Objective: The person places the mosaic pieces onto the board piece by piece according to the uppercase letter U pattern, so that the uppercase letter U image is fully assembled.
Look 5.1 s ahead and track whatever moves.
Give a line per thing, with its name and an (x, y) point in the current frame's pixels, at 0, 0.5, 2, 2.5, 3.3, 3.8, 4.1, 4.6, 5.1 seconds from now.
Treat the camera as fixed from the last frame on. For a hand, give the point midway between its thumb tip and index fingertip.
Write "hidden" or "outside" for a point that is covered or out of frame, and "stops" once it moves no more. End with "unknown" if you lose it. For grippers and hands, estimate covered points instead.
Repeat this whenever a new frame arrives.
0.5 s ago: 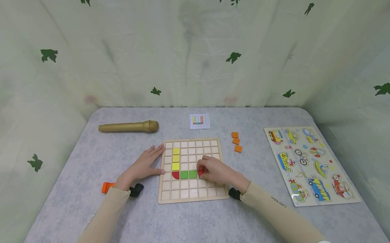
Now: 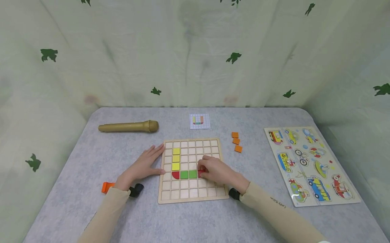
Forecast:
orange square mosaic piece: (238, 148) hidden (228, 151) (203, 164) (201, 166) stops
right hand: (194, 173) (215, 157) (223, 151) (199, 164) (194, 165) (194, 165) (207, 154) (230, 142) (230, 142)

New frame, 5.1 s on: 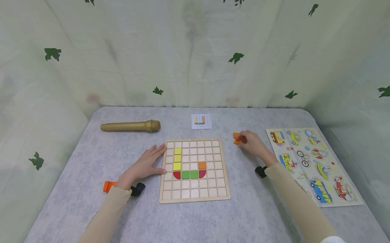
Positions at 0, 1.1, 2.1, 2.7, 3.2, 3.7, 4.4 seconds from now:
orange square mosaic piece: (238, 142) (202, 158) stops
orange square mosaic piece: (236, 135) (236, 135) (236, 135) (236, 136) (236, 136) (214, 143) hidden
right hand: (232, 143) (197, 156) (213, 144) (233, 136) (230, 137) (208, 144) unknown

